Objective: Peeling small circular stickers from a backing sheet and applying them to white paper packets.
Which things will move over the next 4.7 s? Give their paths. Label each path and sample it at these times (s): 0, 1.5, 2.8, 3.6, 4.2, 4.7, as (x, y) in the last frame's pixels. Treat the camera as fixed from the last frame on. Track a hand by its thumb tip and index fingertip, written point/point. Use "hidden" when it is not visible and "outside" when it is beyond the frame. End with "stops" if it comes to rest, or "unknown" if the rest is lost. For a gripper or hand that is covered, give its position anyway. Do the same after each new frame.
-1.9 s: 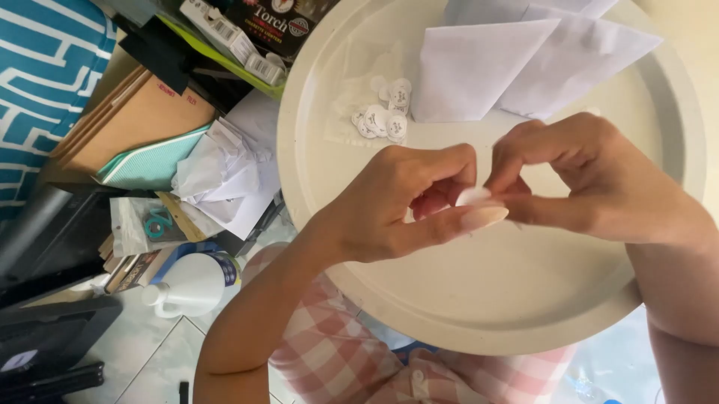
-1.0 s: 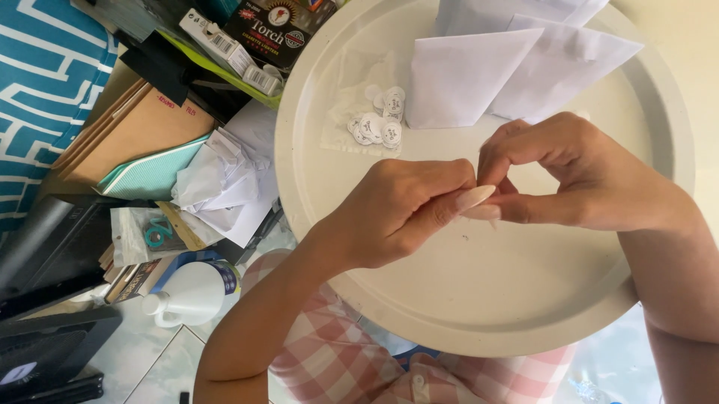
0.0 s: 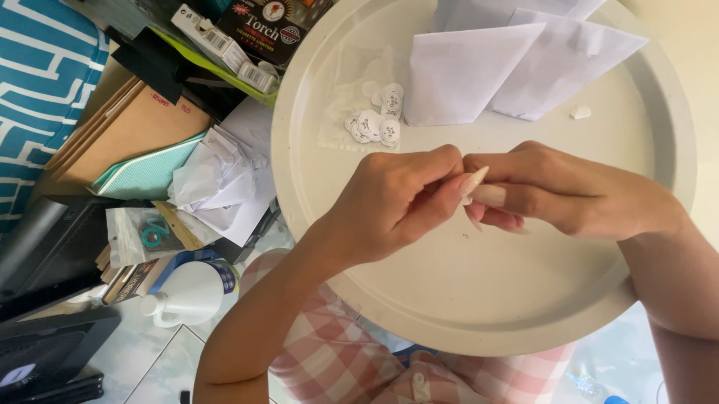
left hand: (464, 181)/(440, 204) (465, 179)/(439, 199) (468, 181)/(442, 205) (465, 181)/(455, 196) (466, 180)/(448, 198) (465, 181)/(445, 200)
right hand: (482, 192)/(480, 230) (484, 196)/(484, 226) (488, 196)/(483, 220) (488, 196)/(483, 220) (483, 202)/(484, 226) (495, 198)/(489, 224)

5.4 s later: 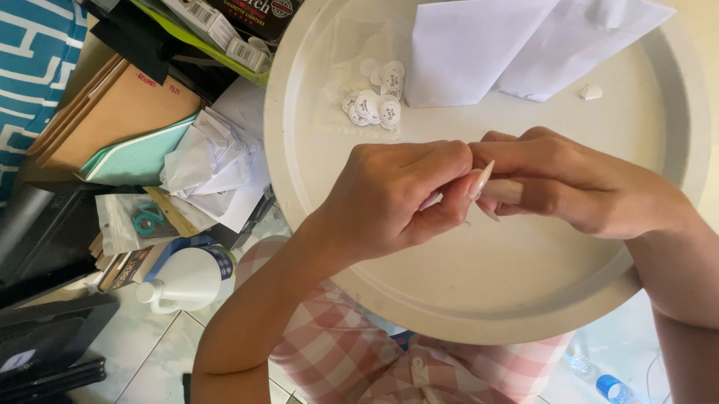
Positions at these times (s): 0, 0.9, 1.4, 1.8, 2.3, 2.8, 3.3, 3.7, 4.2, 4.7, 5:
left hand: (472, 170)/(450, 191) (470, 169)/(445, 193) (474, 175)/(459, 194) (471, 179)/(453, 196) (459, 171)/(445, 194) (459, 175)/(453, 192) (452, 166)/(430, 191) (452, 166)/(436, 191) (450, 167)/(435, 192) (456, 169)/(439, 194) (451, 166)/(433, 193)
right hand: (486, 191)/(497, 214) (490, 190)/(496, 219) (491, 191)/(498, 219) (488, 190)/(488, 217) (491, 189)/(478, 212) (486, 185)/(494, 211) (495, 180)/(468, 179) (482, 182)/(468, 195) (481, 180)/(468, 189) stops

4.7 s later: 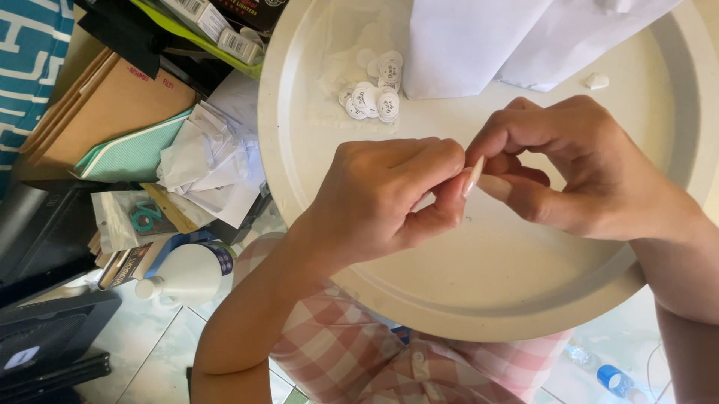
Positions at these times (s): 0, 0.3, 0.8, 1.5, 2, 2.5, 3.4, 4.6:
small round white printed sticker: (463, 164) (463, 164) (464, 166) (481, 125) (474, 119) (475, 109) (465, 100) (447, 123)
left hand: (456, 167)/(439, 193) (451, 164)/(432, 192) (449, 167)/(434, 193) (433, 149)/(475, 130) (469, 160)/(471, 116) (438, 158)/(467, 97) (427, 144)/(453, 90) (434, 144)/(438, 134)
right hand: (481, 177)/(466, 185) (482, 176)/(467, 183) (485, 179)/(463, 183) (488, 139)/(482, 140) (499, 134)/(483, 129) (494, 132)/(474, 121) (477, 110)/(462, 116) (473, 129)/(455, 129)

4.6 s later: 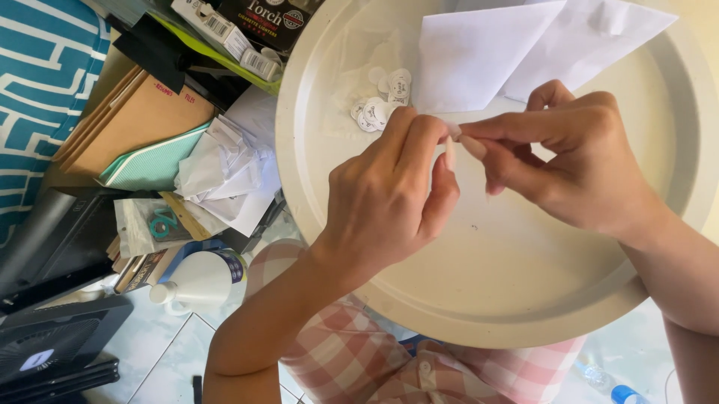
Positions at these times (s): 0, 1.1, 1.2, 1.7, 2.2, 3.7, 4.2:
small round white printed sticker: (454, 131) (442, 142) (442, 143) (442, 144) (442, 145) (445, 137) (449, 130)
left hand: (441, 149)/(445, 141) (437, 166)/(425, 153) (438, 165)/(426, 151) (436, 164)/(425, 157) (438, 166)/(428, 163) (429, 156)/(419, 155) (423, 148)/(414, 150)
right hand: (478, 138)/(461, 137) (465, 149)/(448, 150) (467, 149)/(448, 148) (464, 152)/(447, 149) (462, 155)/(448, 153) (479, 138)/(462, 147) (484, 132)/(468, 137)

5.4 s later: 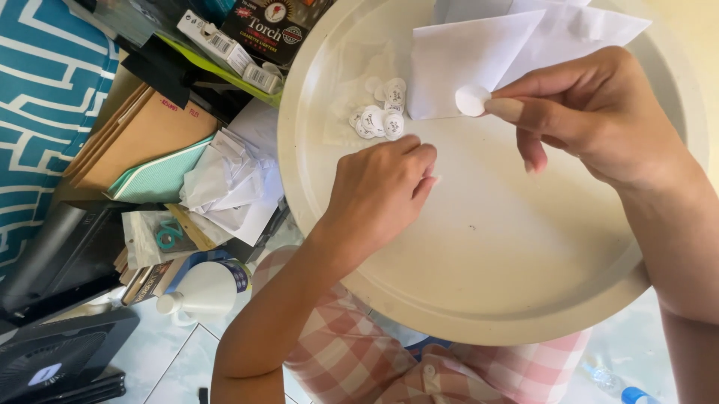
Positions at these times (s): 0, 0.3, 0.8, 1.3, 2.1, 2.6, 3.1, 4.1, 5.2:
small round white printed sticker: (472, 100) (463, 109) (457, 129) (463, 144) (469, 142) (501, 76) (467, 81) (444, 94) (456, 89)
white folded paper packet: (463, 64) (463, 64) (463, 64) (463, 64) (463, 64) (463, 64) (460, 62) (440, 75) (458, 62)
left hand: (426, 176)/(413, 179) (441, 138)/(428, 116) (467, 152)/(467, 138) (459, 146)/(462, 162) (446, 148)/(462, 135) (461, 161)/(396, 55) (444, 103)/(428, 71) (417, 105)/(411, 115) (433, 83)/(411, 147)
right hand: (506, 108)/(483, 104) (504, 117)/(473, 109) (497, 140)/(463, 128) (494, 149)/(461, 151) (490, 140)/(491, 119) (509, 66)/(527, 79) (486, 97)/(483, 81) (451, 98)/(451, 95) (444, 98)/(472, 95)

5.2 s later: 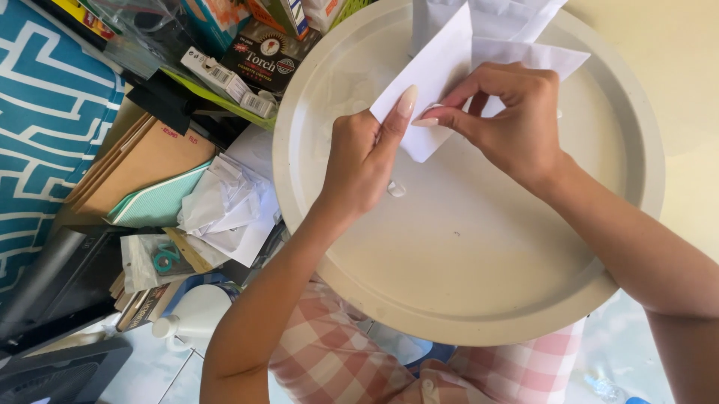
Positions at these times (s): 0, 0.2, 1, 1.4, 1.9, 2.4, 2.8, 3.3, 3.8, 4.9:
small round white printed sticker: (433, 108) (444, 111) (438, 121) (440, 125) (439, 121) (442, 121) (438, 123) (438, 127) (440, 122) (432, 106)
white folded paper packet: (430, 84) (442, 79) (423, 96) (426, 100) (425, 103) (430, 97) (422, 104) (429, 106) (429, 103) (437, 83)
left hand: (409, 102)/(395, 159) (417, 111)/(439, 131) (402, 106)/(372, 156) (405, 105)/(371, 151) (405, 104)/(369, 150) (423, 120)/(406, 153) (413, 105)/(375, 150) (424, 120)/(401, 156) (439, 129)/(418, 143) (413, 121)/(431, 88)
right hand: (422, 116)/(447, 112) (434, 117)/(465, 113) (474, 134)/(451, 117) (463, 126)/(453, 117) (451, 125)/(454, 115) (447, 121)/(455, 115) (459, 116)/(455, 115) (454, 119)/(452, 116) (454, 121)/(453, 117) (457, 141)/(439, 106)

